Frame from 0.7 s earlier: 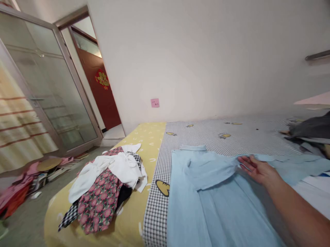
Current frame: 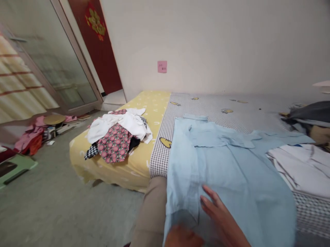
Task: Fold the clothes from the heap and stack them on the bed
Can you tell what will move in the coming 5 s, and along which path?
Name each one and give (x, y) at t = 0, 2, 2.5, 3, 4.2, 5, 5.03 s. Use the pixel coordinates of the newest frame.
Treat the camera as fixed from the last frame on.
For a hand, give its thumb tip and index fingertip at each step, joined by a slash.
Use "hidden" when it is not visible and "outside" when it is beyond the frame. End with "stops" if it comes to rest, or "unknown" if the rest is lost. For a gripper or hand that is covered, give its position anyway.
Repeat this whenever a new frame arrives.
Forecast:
light blue shirt: hidden (217, 183) (217, 170) (210, 157) stops

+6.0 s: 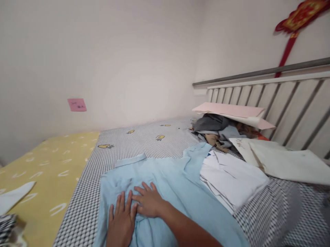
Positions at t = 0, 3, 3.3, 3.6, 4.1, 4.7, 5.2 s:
light blue shirt: (165, 206) outside outside outside outside outside outside
left hand: (132, 208)/(130, 194) (120, 164)/(122, 163) (116, 198)/(118, 199) outside/(119, 243) outside outside outside

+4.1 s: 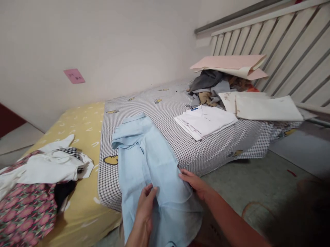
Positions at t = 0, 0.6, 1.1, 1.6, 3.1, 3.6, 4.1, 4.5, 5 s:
light blue shirt: (152, 178) (153, 179) (153, 177) (152, 180) (147, 171) (140, 157) (142, 154) (140, 149) (140, 155)
left hand: (155, 187)/(152, 185) (162, 190)/(163, 187) (164, 191)/(163, 190) (167, 193)/(165, 192) unknown
right hand: (178, 174)/(177, 174) (195, 183)/(196, 192) (196, 201)/(200, 196) (201, 201)/(206, 203) (190, 165)/(186, 157) (139, 126)/(139, 122) (143, 136)/(143, 132) stops

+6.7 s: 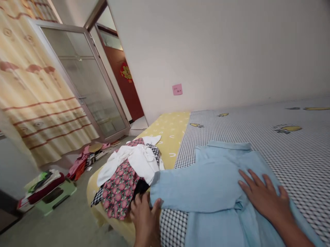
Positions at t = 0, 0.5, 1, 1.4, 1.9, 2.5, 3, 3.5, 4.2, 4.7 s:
light blue shirt: (235, 202) (229, 200) (228, 198) (231, 195) (238, 196) (238, 193) (231, 190) (233, 194) (228, 185) (232, 189)
left hand: (153, 200)/(146, 194) (189, 169)/(188, 171) (253, 231)/(246, 203) (224, 178)/(235, 167) (229, 167)/(230, 167) (219, 159)/(224, 160) (208, 174)/(208, 165) (198, 161)/(195, 158) (195, 160)/(193, 161) (226, 180)/(225, 168)
right hand: (241, 181)/(239, 171) (240, 179)/(239, 169) (242, 178)/(239, 168) (256, 174)/(248, 168) (277, 172)/(267, 167) (280, 167)/(257, 159) (255, 169)/(269, 163) (255, 172)/(258, 162) (258, 170)/(267, 162) (275, 175)/(277, 163)

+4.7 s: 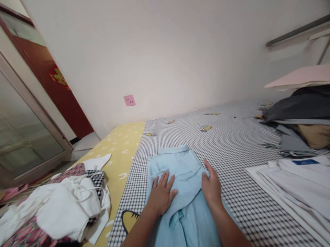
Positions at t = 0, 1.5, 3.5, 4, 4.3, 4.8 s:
light blue shirt: (181, 199) (183, 202) outside outside outside outside
left hand: (176, 191)/(175, 177) (182, 207)/(175, 189) outside unknown
right hand: (205, 173)/(205, 161) (185, 185)/(185, 173) unknown

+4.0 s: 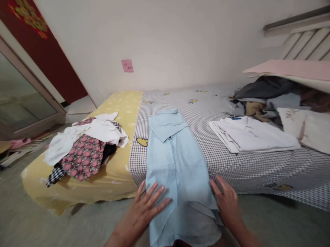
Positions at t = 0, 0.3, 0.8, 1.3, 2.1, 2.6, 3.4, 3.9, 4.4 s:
light blue shirt: (178, 172) (174, 166) (172, 147) (172, 146) stops
left hand: (151, 204)/(169, 201) (160, 210)/(172, 209) (158, 146)/(160, 148) (155, 143)/(157, 143) (154, 138)/(154, 137) (147, 134)/(154, 136) (154, 149)/(147, 143) (151, 137)/(147, 136) (144, 138)/(139, 132)
right hand: (217, 194)/(209, 182) (208, 200)/(198, 200) (196, 143)/(190, 145) (191, 143)/(188, 140) (194, 133)/(194, 129) (161, 150)/(158, 144) (167, 143)/(165, 137) (164, 146)/(162, 139) (163, 146)/(161, 141)

